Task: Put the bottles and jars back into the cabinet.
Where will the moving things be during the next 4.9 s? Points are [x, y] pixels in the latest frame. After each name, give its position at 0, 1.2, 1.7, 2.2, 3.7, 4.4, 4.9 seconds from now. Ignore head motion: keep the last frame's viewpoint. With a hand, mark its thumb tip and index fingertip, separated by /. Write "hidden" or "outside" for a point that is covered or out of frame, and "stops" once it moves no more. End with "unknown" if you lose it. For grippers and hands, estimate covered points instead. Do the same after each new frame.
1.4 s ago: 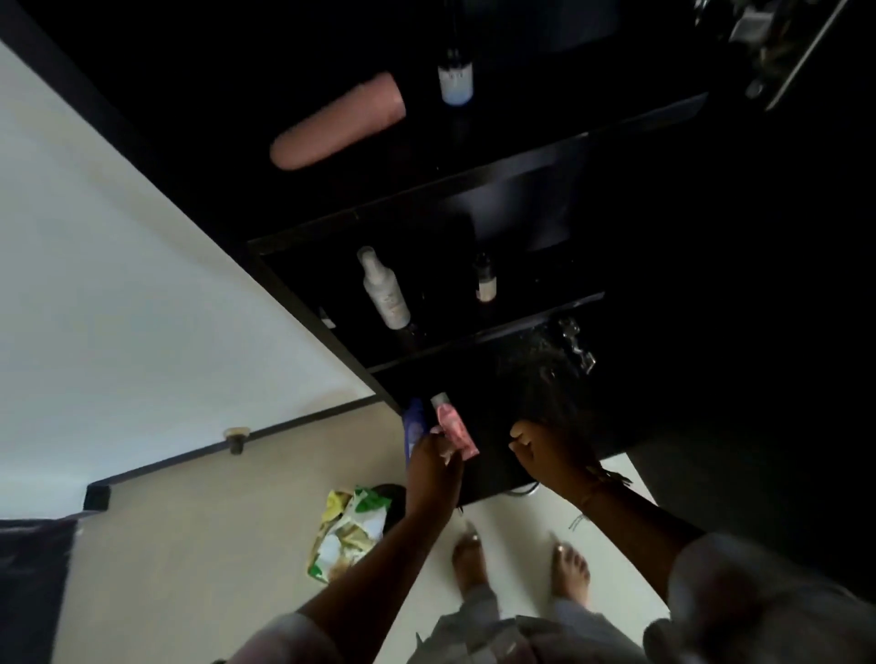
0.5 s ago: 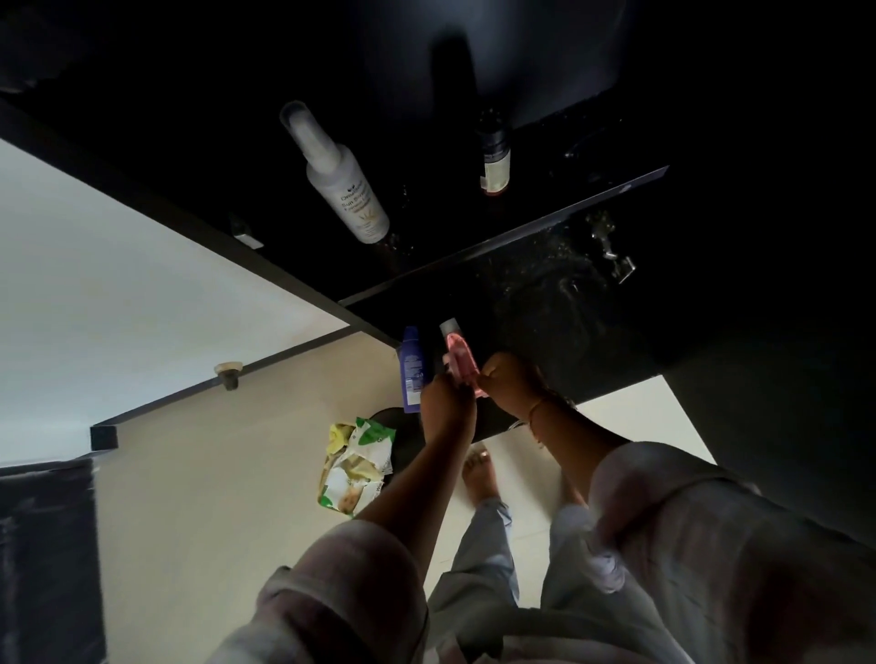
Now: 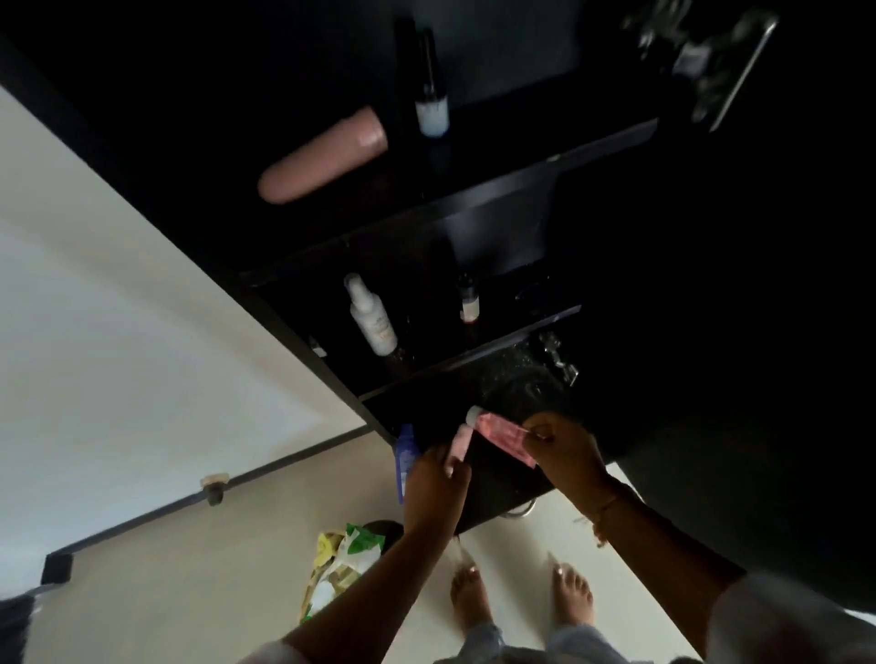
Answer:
pink squeeze tube with white cap: [505, 437] [553, 41] [543, 106] [535, 110] [542, 101] stops
pale pink lip balm stick: [458, 448] [425, 92] [411, 86] [415, 82] hidden hidden hidden
left hand: [460, 465]/[462, 463] [432, 151]/[441, 97] [427, 142]/[425, 96] [433, 105]/[438, 108] outside [481, 118]/[481, 101] [420, 474]/[431, 469]
right hand: [529, 441]/[523, 435] [640, 86]/outside [637, 131]/[594, 129] [634, 130]/[598, 126] unknown

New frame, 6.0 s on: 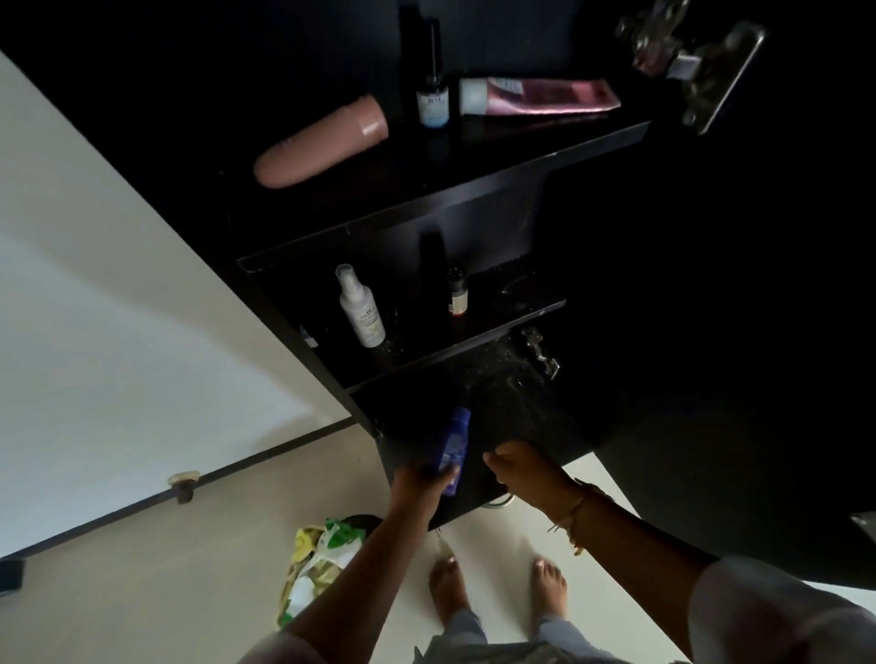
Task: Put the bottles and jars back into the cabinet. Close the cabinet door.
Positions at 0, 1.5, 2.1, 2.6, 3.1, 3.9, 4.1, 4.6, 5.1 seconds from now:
blue lotion bottle: [454, 450] [506, 283] [505, 287] [505, 287] [505, 287] [505, 287] [505, 287] hidden hidden
black mirrored cabinet door: [753, 301] [753, 301] [753, 301] [753, 301] [753, 301] [797, 310] [729, 290] [524, 244] [491, 197]
left hand: [462, 462]/[443, 471] [452, 354]/[449, 343] [443, 374]/[442, 362] [449, 450]/[456, 446] [484, 545]/[462, 499] outside/[591, 634] outside outside/[508, 607] [332, 522]/[358, 463]
right hand: [484, 457]/[502, 477] [506, 271]/[517, 297] [513, 290]/[520, 317] [506, 417]/[506, 428] [571, 518]/[579, 514] [723, 617]/[721, 631] [655, 630]/[647, 624] [486, 627]/[486, 549] [389, 535]/[378, 463]

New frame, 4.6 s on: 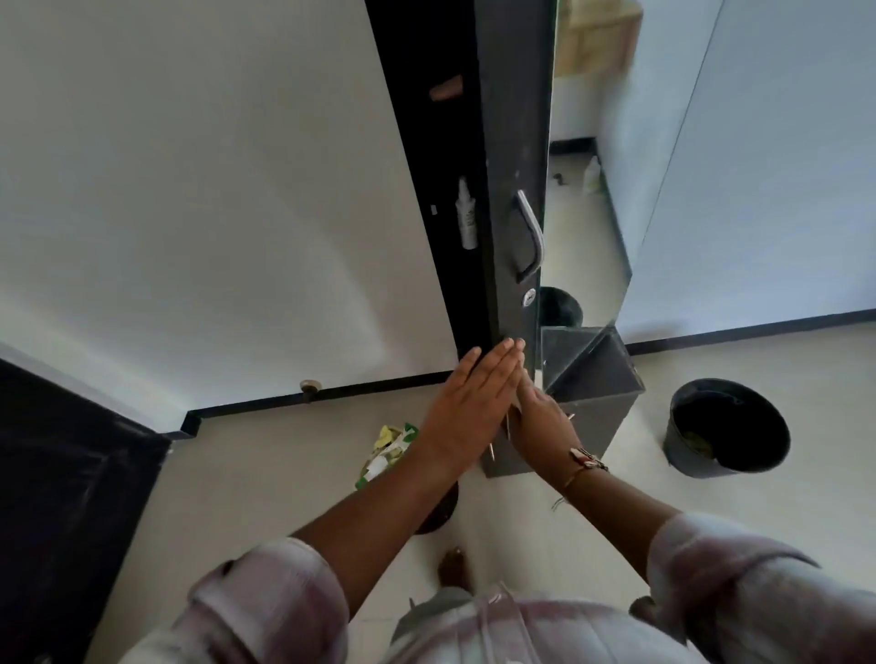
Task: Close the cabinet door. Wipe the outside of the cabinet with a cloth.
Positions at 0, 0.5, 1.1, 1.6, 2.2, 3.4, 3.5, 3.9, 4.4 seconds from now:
black mirrored cabinet door: [589, 171] [567, 152] [562, 161] [538, 255] stops
small yellow cloth: [386, 437] [386, 437] [386, 437] [386, 437] [386, 437] [382, 431] [379, 427] [388, 412] [501, 399]
left hand: [496, 400]/[520, 352] [423, 321]/[446, 281] [411, 291]/[434, 250] [395, 358]/[402, 341] [380, 464]/[376, 457] [391, 445]/[383, 437] [384, 440]/[382, 437] [380, 419]/[380, 419] [494, 409]/[496, 401]
right hand: [506, 400]/[518, 359] [455, 359]/[457, 311] [440, 321]/[450, 278] [416, 366]/[429, 356] [389, 445]/[396, 432] [408, 471]/[417, 458] [407, 471]/[415, 457] [398, 428]/[404, 415] [500, 397]/[501, 395]

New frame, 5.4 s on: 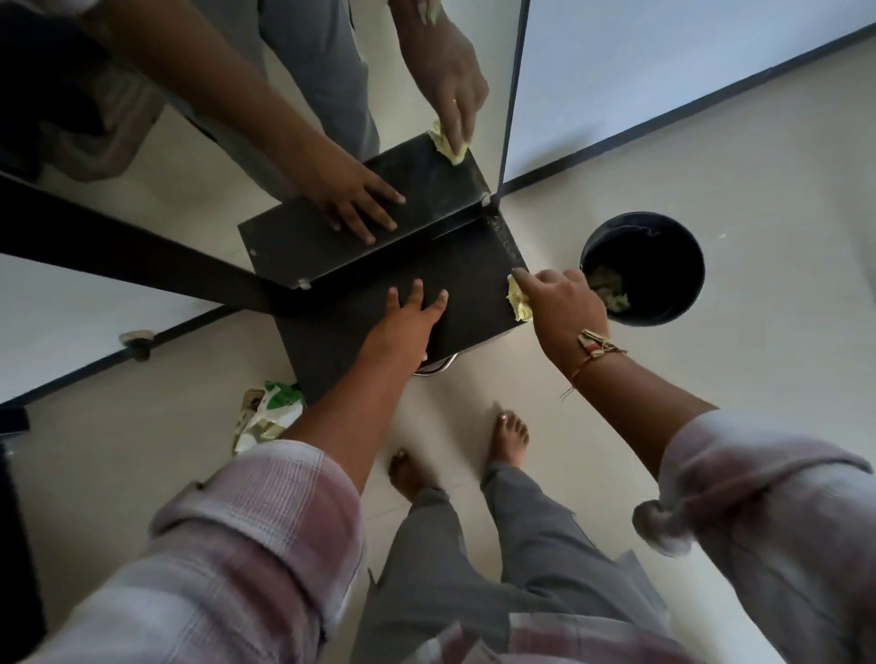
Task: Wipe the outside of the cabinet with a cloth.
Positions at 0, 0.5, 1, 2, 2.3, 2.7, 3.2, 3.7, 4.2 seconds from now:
small yellow cloth: [520, 297] [519, 288] [489, 225] [509, 274] [480, 271] [482, 223] [420, 262] [433, 254] [495, 237]
right hand: [543, 302]/[520, 276] [537, 288]/[523, 286] [495, 213]/[495, 216] [519, 271]/[516, 256] [490, 300]/[482, 272] [499, 229]/[501, 235] [438, 269]/[422, 257] [445, 256]/[439, 255] [512, 244]/[502, 237]

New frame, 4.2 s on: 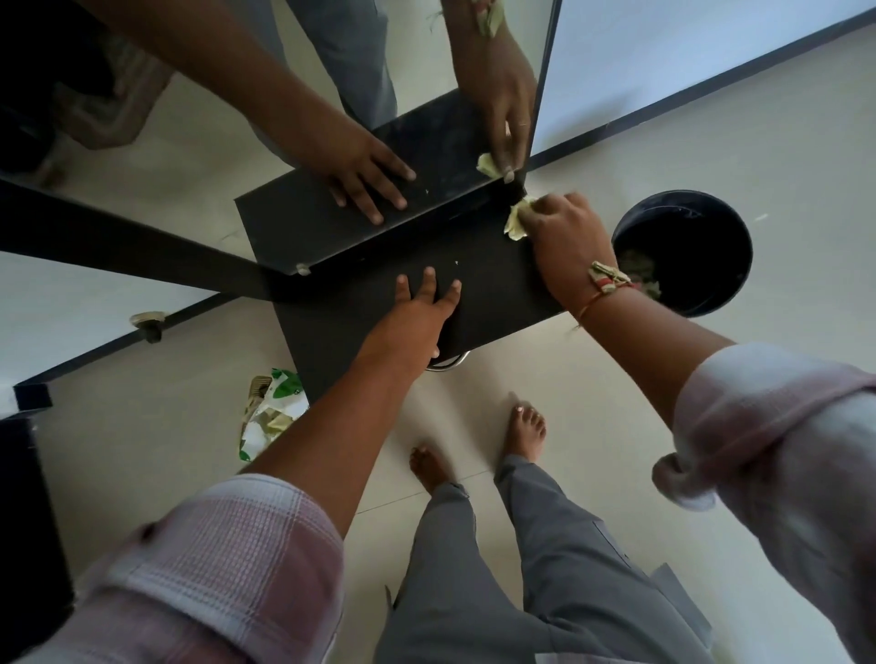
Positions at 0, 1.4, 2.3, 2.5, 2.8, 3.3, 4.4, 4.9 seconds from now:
small yellow cloth: [519, 219] [415, 335] [351, 274] [313, 293] [286, 351] [369, 363] [405, 407] [478, 410]
left hand: [425, 345]/[452, 279] [371, 367]/[364, 296] [312, 385]/[295, 332] [290, 390]/[273, 347] [277, 396]/[263, 355] [311, 380]/[324, 330] [342, 421]/[352, 410] [431, 416]/[433, 426]
right hand: [537, 227]/[526, 218] [424, 337]/[431, 335] [362, 286]/[367, 272] [325, 300]/[328, 286] [305, 360]/[296, 350] [391, 372]/[375, 356] [406, 412]/[408, 399] [473, 408]/[478, 400]

